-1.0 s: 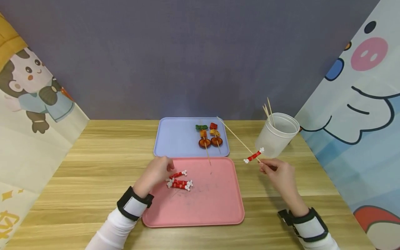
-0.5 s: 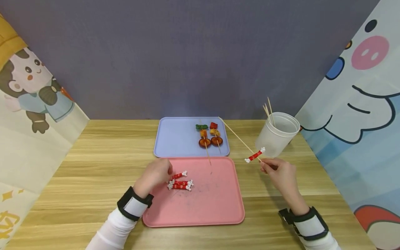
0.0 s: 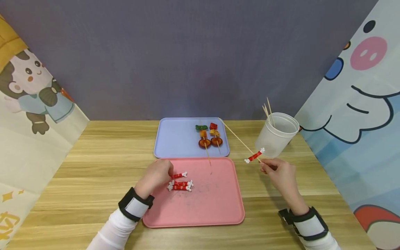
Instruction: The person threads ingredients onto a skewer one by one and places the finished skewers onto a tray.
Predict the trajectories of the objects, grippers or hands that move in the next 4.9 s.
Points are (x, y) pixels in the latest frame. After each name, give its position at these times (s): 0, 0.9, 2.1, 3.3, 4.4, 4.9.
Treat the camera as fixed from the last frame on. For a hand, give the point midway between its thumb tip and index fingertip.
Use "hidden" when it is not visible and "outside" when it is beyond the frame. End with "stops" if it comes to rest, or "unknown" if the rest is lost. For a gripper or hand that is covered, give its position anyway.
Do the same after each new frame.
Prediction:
wooden skewer: (242, 142) (223, 147) (215, 147) (216, 149) (213, 148) (212, 149)
red and white toy sausage: (255, 156) (242, 161) (236, 161) (236, 162) (231, 164) (230, 164)
red and white toy sausage: (177, 176) (178, 144) (182, 126) (186, 129) (202, 140) (211, 147)
left hand: (170, 179) (174, 150) (179, 131) (183, 135) (199, 145) (209, 154)
right hand: (264, 164) (252, 167) (248, 168) (246, 169) (242, 172) (241, 173)

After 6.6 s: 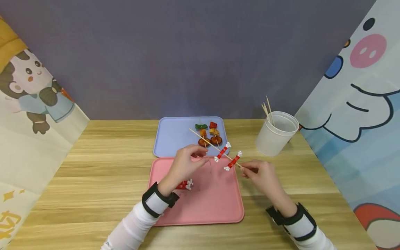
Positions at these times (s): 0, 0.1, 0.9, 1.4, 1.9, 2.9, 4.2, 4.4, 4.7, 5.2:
wooden skewer: (216, 148) (219, 148) (236, 147) (243, 147) (243, 147) (232, 145) (213, 147) stops
red and white toy sausage: (233, 162) (235, 161) (252, 160) (258, 161) (258, 161) (247, 158) (234, 161) stops
red and white toy sausage: (223, 152) (225, 151) (242, 151) (249, 151) (249, 151) (237, 148) (222, 151) stops
red and white toy sausage: (184, 183) (184, 183) (184, 183) (184, 183) (181, 183) (182, 161) (182, 124) stops
left hand: (210, 156) (206, 157) (185, 170) (177, 180) (175, 185) (177, 165) (178, 129) stops
right hand: (243, 169) (245, 168) (261, 167) (268, 167) (268, 167) (257, 165) (245, 168) stops

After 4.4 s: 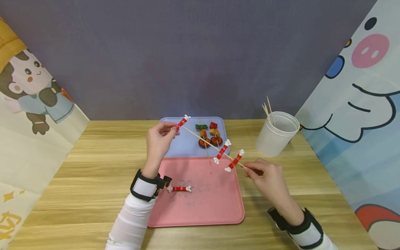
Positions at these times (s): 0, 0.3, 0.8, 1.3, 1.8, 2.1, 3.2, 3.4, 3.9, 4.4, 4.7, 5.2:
wooden skewer: (214, 147) (214, 147) (215, 147) (216, 147) (216, 147) (217, 147) (218, 148) (216, 148) (215, 149) (214, 148) (214, 148) (224, 147)
red and white toy sausage: (223, 151) (222, 151) (224, 151) (224, 151) (224, 152) (224, 151) (226, 152) (223, 152) (222, 154) (220, 153) (221, 153) (231, 152)
red and white toy sausage: (182, 122) (182, 123) (182, 123) (184, 124) (185, 125) (186, 126) (188, 128) (194, 132) (206, 139) (212, 144) (212, 143) (221, 145)
left hand: (176, 127) (177, 127) (177, 127) (179, 128) (182, 130) (183, 131) (186, 135) (190, 137) (203, 147) (209, 150) (209, 150) (196, 164)

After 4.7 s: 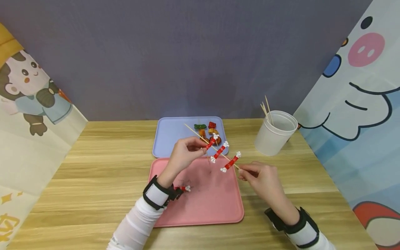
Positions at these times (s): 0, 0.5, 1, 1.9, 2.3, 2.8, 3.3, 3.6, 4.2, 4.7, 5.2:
wooden skewer: (213, 147) (223, 146) (234, 148) (239, 148) (237, 149) (223, 144) (213, 144) stops
red and white toy sausage: (231, 162) (241, 162) (250, 163) (255, 162) (254, 163) (241, 158) (233, 158) stops
red and white toy sausage: (219, 152) (230, 151) (240, 152) (245, 152) (244, 152) (230, 147) (221, 148) stops
red and white toy sausage: (211, 143) (220, 144) (230, 145) (236, 145) (235, 146) (220, 141) (210, 142) (208, 143) stops
red and white toy sausage: (182, 188) (182, 188) (182, 188) (179, 190) (181, 186) (180, 152) (173, 132) (174, 126) (175, 121) (177, 123) (181, 125)
left hand: (208, 149) (195, 164) (180, 181) (175, 192) (177, 187) (178, 157) (172, 138) (172, 131) (173, 126) (177, 128) (180, 130)
right hand: (242, 171) (251, 170) (260, 171) (265, 170) (264, 170) (252, 165) (244, 165) stops

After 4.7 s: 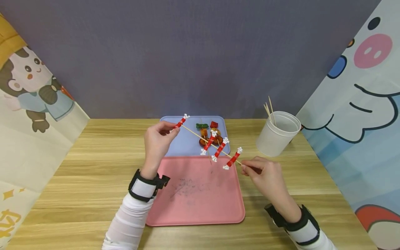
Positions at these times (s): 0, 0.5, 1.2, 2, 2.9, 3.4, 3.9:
wooden skewer: (212, 144) (213, 145) (212, 145) (209, 146) (195, 136) (191, 138) hidden
red and white toy sausage: (233, 159) (233, 160) (231, 160) (224, 164) (197, 150) (191, 147) hidden
red and white toy sausage: (220, 149) (220, 149) (219, 149) (215, 151) (196, 139) (192, 138) hidden
red and white toy sausage: (209, 143) (209, 143) (209, 143) (207, 142) (193, 131) (190, 131) hidden
red and white toy sausage: (180, 123) (184, 125) (198, 134) (199, 133) (191, 123) (189, 125) hidden
left hand: (179, 127) (182, 130) (196, 138) (198, 136) (159, 140) (147, 149) unknown
right hand: (244, 166) (244, 166) (242, 167) (232, 173) (201, 160) (195, 157) unknown

